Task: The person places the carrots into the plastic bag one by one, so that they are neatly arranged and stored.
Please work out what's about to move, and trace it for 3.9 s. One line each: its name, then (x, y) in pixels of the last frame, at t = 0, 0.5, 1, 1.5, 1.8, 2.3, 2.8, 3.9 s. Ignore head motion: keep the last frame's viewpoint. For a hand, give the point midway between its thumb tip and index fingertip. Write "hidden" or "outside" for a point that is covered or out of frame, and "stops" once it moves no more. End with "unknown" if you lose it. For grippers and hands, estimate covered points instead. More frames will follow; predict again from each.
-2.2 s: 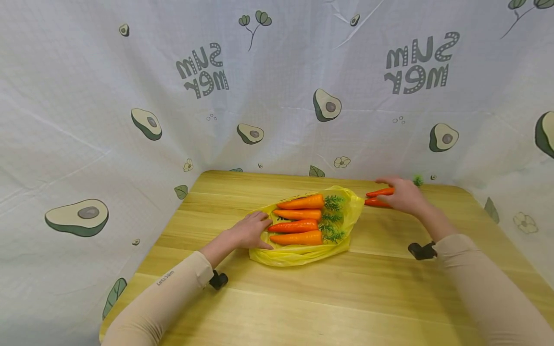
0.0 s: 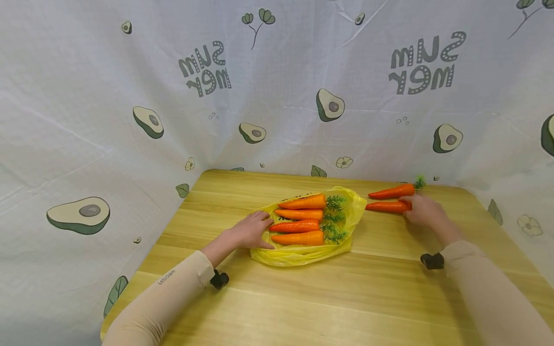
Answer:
orange carrot: (390, 207) (392, 202) (387, 192) (380, 186) (369, 183) (347, 185) (324, 191) (300, 211)
right hand: (417, 207) (416, 204) (410, 196) (401, 190) (391, 186) (370, 189) (347, 193) (322, 214)

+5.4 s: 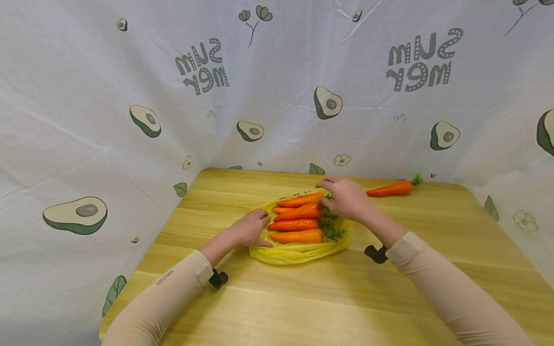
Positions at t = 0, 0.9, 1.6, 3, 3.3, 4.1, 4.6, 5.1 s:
right hand: (328, 195) (372, 179) (391, 184) (413, 197) (416, 200) stops

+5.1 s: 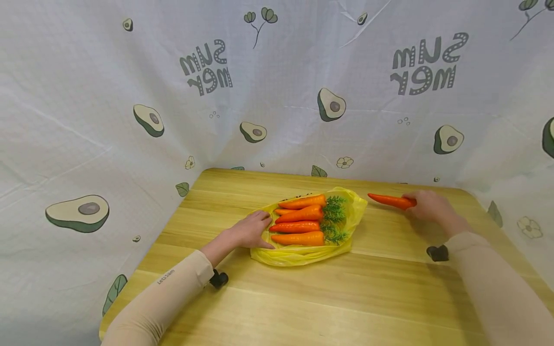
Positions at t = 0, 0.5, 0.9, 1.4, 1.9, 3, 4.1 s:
orange carrot: (394, 201) (388, 197) (385, 194) (380, 190) (374, 188) (336, 201) (300, 220)
right hand: (418, 206) (411, 203) (408, 200) (402, 196) (396, 195) (359, 206) (324, 227)

